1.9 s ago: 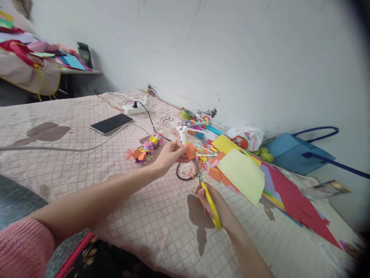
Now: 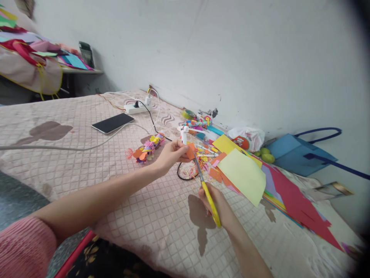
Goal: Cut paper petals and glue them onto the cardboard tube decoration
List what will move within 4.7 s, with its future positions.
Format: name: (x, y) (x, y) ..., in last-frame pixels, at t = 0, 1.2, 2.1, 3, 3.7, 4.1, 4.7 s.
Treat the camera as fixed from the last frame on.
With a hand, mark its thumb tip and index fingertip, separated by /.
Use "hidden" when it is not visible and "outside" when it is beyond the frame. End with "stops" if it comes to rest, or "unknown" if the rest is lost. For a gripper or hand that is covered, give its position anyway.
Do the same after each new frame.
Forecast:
yellow and red handled scissors: (205, 187) (205, 188) (204, 188) (205, 187) (205, 188) (204, 187) (230, 176)
right hand: (196, 191)/(201, 196) (197, 189)/(203, 196) (197, 188)/(199, 197) (196, 190)/(200, 196) (197, 189)/(201, 198) (196, 192)/(201, 196) (228, 179)/(234, 176)

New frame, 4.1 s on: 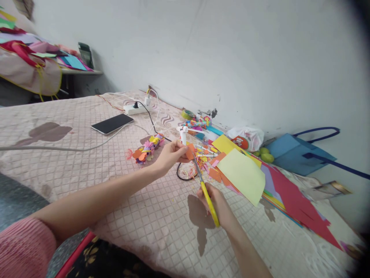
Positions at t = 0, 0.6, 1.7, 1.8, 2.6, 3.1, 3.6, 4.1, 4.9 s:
yellow and red handled scissors: (203, 187) (229, 176) (250, 184) stops
small orange paper piece: (190, 153) (191, 149) (211, 163) (211, 163) (211, 170) (217, 175) (210, 159) (215, 160) (210, 156)
left hand: (190, 148)/(185, 150) (192, 146)/(186, 148) (215, 158)/(205, 158) (215, 158)/(205, 157) (216, 166)/(207, 166) (217, 173)/(207, 174) (211, 160)/(203, 161) (216, 160)/(208, 162) (211, 156)/(203, 157)
right hand: (196, 192)/(200, 196) (228, 179)/(233, 176) (245, 170)/(226, 166) (243, 169)/(223, 167) (229, 171)/(217, 170) (228, 172)/(221, 174) (231, 170)/(221, 173) (226, 172)/(217, 175) (239, 170)/(225, 167)

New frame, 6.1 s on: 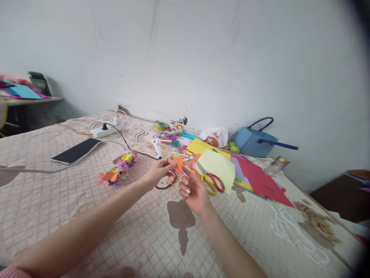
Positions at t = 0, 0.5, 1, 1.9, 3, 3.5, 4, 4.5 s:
yellow and red handled scissors: (208, 177) (208, 177) (207, 176) (210, 171) (180, 186) stops
small orange paper piece: (179, 164) (181, 169) (177, 165) (171, 165) (163, 155) (165, 156) (167, 159) (167, 159)
left hand: (177, 165)/(174, 168) (181, 169)/(177, 173) (176, 165)/(172, 168) (170, 164)/(167, 167) (163, 154)/(159, 157) (164, 156)/(160, 158) (167, 159)/(163, 161) (167, 159)/(162, 161)
right hand: (192, 173)/(186, 170) (184, 176)/(185, 178) (208, 178)/(213, 177) (209, 174)/(212, 177) (180, 191)/(178, 195) stops

